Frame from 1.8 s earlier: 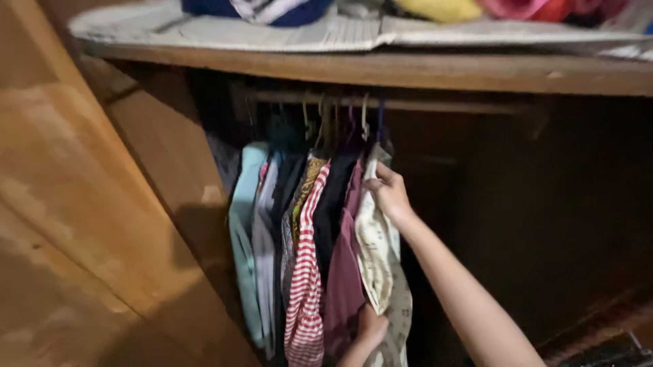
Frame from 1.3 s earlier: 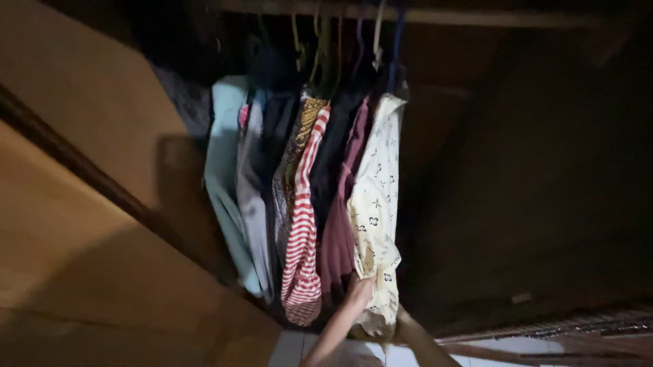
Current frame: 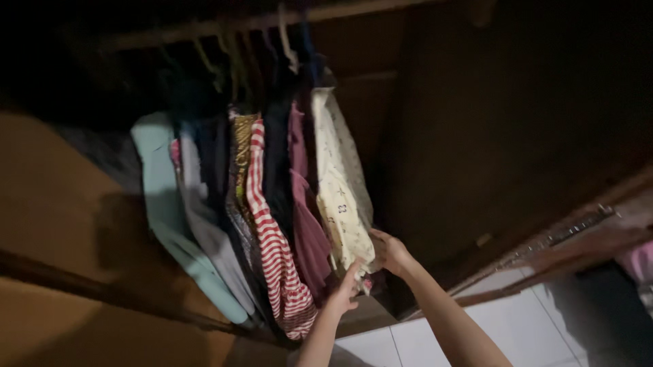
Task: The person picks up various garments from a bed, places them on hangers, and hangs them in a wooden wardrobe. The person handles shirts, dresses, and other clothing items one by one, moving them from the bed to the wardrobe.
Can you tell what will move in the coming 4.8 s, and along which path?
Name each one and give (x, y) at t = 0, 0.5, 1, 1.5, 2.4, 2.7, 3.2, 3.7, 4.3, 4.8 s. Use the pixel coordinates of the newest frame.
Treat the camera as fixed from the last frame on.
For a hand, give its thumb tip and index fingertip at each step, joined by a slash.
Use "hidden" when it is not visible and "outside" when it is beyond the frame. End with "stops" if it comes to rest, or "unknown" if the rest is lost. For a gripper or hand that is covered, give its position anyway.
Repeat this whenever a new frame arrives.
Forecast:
cream patterned shirt on hanger: (344, 189) (321, 154) stops
left hand: (356, 262)/(355, 272) (404, 326)/(410, 330) outside outside outside outside outside outside outside outside
right hand: (378, 232)/(369, 231) (453, 315)/(446, 303) outside outside outside outside outside outside outside outside

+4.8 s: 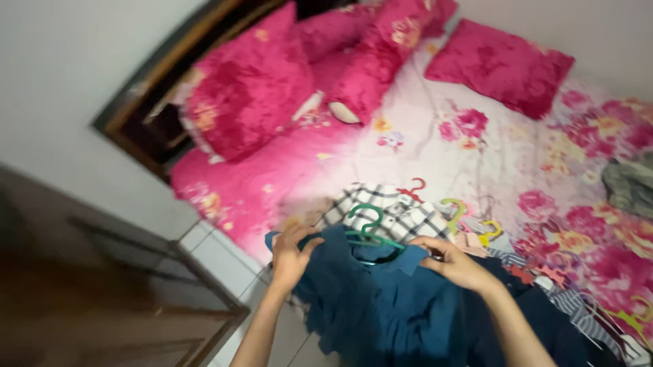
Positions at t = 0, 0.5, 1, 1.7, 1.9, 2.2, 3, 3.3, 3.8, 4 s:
teal shirt on green hanger: (377, 311) outside outside outside outside outside outside outside outside outside
left hand: (320, 240)/(314, 232) (170, 344)/(150, 331) outside outside outside outside outside outside outside outside
right hand: (421, 265)/(409, 247) (308, 344)/(284, 326) outside outside outside outside outside outside outside outside

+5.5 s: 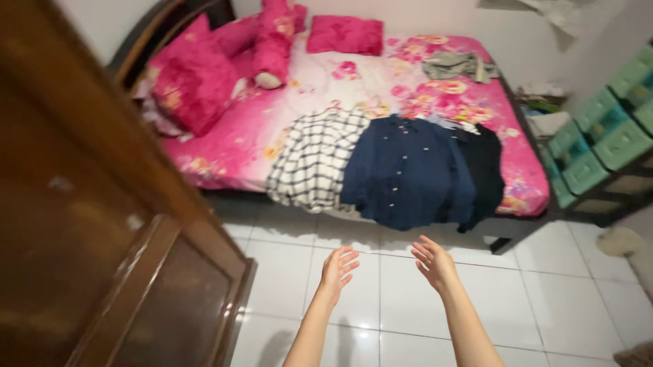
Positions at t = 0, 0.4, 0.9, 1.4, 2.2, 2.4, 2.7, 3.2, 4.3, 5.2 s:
navy buttoned shirt on red hanger: (406, 171) (406, 171) (406, 171) (406, 171) (400, 175) (400, 173) (402, 167) (405, 144) (333, 171) (192, 314)
left hand: (341, 251)/(351, 250) (372, 214)/(380, 217) (371, 145)/(377, 151) (382, 118)/(384, 123) (385, 135)/(381, 129) (385, 135)/(381, 130) (384, 128)/(382, 127) (379, 107)/(378, 106) (299, 175)/(292, 175) outside
right hand: (428, 247)/(422, 238) (454, 220)/(448, 213) (446, 158)/(442, 155) (444, 126)/(442, 124) (418, 129)/(418, 123) (417, 128)/(418, 121) (418, 124)/(420, 121) (418, 107)/(420, 103) (328, 123)/(317, 113) (147, 235)/(122, 233)

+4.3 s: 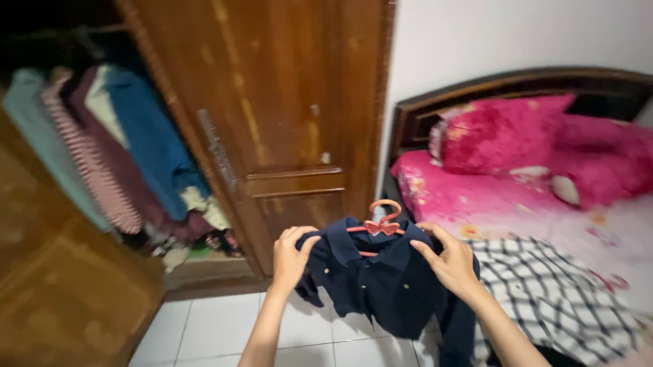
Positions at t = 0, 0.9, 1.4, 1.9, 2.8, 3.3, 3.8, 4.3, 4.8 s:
navy buttoned shirt on red hanger: (383, 285) (212, 213) (165, 177) (104, 141) (98, 103) (102, 114) (103, 104) (88, 153) (88, 153)
left hand: (316, 238)/(313, 232) (164, 165)/(156, 157) (153, 165)/(157, 168) (138, 104)/(157, 112) (138, 116)/(130, 104) (105, 130)/(101, 122) (144, 175)/(139, 175) (152, 185)/(160, 199) (189, 202)/(212, 209)
right hand: (414, 245)/(421, 228) (252, 174)/(250, 163) (181, 154)/(182, 139) (144, 92)/(145, 74) (112, 83)/(113, 64) (103, 93)/(111, 82) (108, 139)/(116, 113) (182, 185)/(191, 180) (259, 208)/(262, 202)

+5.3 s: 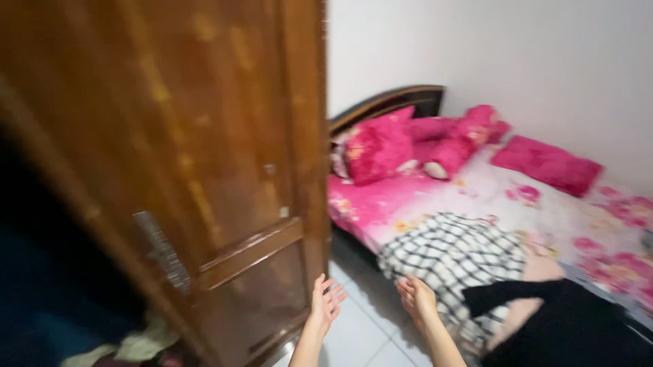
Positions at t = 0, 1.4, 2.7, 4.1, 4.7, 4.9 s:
black collared shirt on white hanger: (571, 326) (571, 326) outside (464, 277) (314, 261) (257, 278)
left hand: (321, 277)/(333, 280) (551, 289)/(570, 310) (617, 323)/(615, 322) (431, 230)/(425, 227) (258, 216)/(255, 214) (185, 220)/(179, 216)
right hand: (408, 277)/(403, 276) outside outside (500, 221)/(509, 218) (324, 199)/(329, 195) (265, 205)/(260, 207)

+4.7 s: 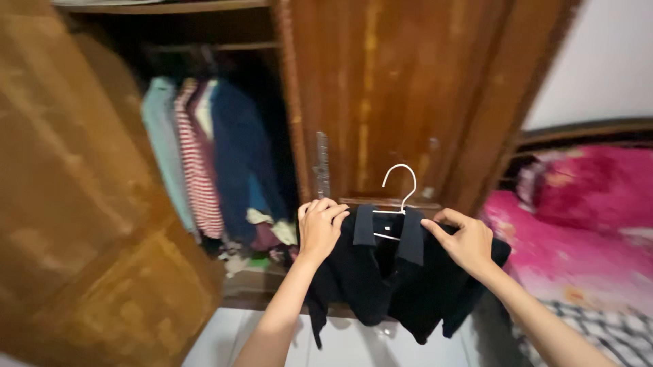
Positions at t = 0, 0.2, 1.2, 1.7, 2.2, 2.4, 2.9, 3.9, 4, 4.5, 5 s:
black collared shirt on white hanger: (393, 280) (336, 261) (274, 183) (255, 157) (245, 164) (245, 172) (254, 162) hidden hidden hidden hidden
left hand: (347, 211)/(345, 207) (294, 188)/(292, 183) (261, 122)/(267, 132) (244, 98)/(247, 99) (241, 130)/(242, 124) (243, 144)/(244, 139) (258, 209)/(257, 215) (346, 305)/(363, 330) (363, 320)/(382, 348) outside (554, 352)/outside
right hand: (426, 223)/(437, 222) (368, 202)/(365, 202) (267, 117)/(266, 117) (253, 91)/(259, 87) (243, 109)/(249, 104) (238, 114)/(246, 109) (232, 183)/(241, 169) outside outside outside outside

